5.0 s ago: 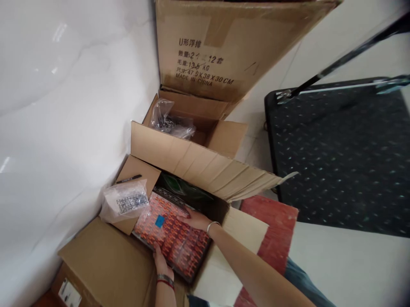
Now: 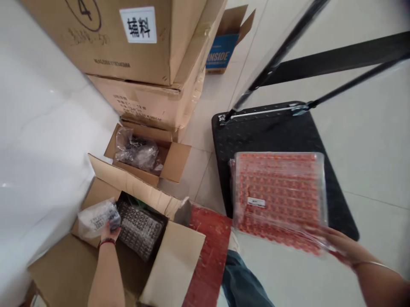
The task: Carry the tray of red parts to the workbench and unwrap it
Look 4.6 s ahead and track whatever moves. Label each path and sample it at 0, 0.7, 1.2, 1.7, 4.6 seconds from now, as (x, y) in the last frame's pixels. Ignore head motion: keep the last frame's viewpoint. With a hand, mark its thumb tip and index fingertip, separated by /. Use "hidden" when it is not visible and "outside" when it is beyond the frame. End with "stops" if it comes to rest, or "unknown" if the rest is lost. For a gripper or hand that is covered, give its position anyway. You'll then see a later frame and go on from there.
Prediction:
clear bag of green parts: (144, 210) (138, 205) (136, 210) outside hidden

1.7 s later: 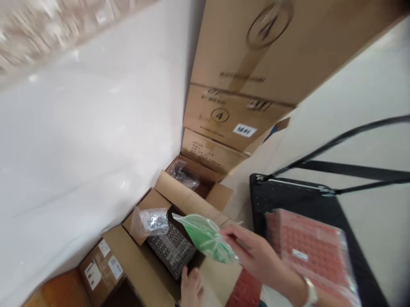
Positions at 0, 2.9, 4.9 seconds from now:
clear bag of green parts: (206, 238) hidden (181, 261)

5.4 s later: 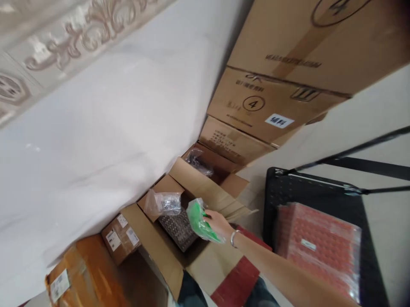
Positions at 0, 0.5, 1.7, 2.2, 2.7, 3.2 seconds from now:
clear bag of green parts: (202, 221) (198, 220) (219, 242) stops
right hand: (197, 217)/(199, 217) (200, 227)/(205, 232) (214, 243)/(216, 244) (214, 241)/(216, 242) (215, 241)/(218, 243) (218, 238)/(221, 240)

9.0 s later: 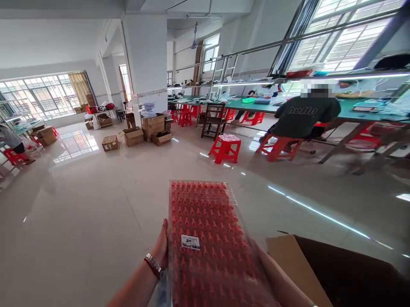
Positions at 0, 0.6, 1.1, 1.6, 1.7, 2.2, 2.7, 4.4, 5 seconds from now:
plastic-wrapped tray of red parts: (210, 247) (204, 150) (200, 119) (205, 105) (205, 101) (202, 97) (204, 91) (216, 85) (230, 83)
left hand: (169, 220)/(192, 228) (185, 141)/(197, 145) (186, 117)/(194, 117) (194, 104)/(200, 106) (195, 101)/(201, 103) (194, 96)/(199, 98) (198, 90)/(202, 91) (213, 84)/(216, 86) (228, 80)/(230, 82)
right hand: (242, 237)/(231, 238) (223, 147)/(218, 147) (211, 115)/(208, 118) (213, 100)/(212, 103) (212, 97)/(212, 99) (209, 95)/(207, 95) (210, 89)/(209, 90) (220, 82)/(220, 84) (232, 84)/(234, 86)

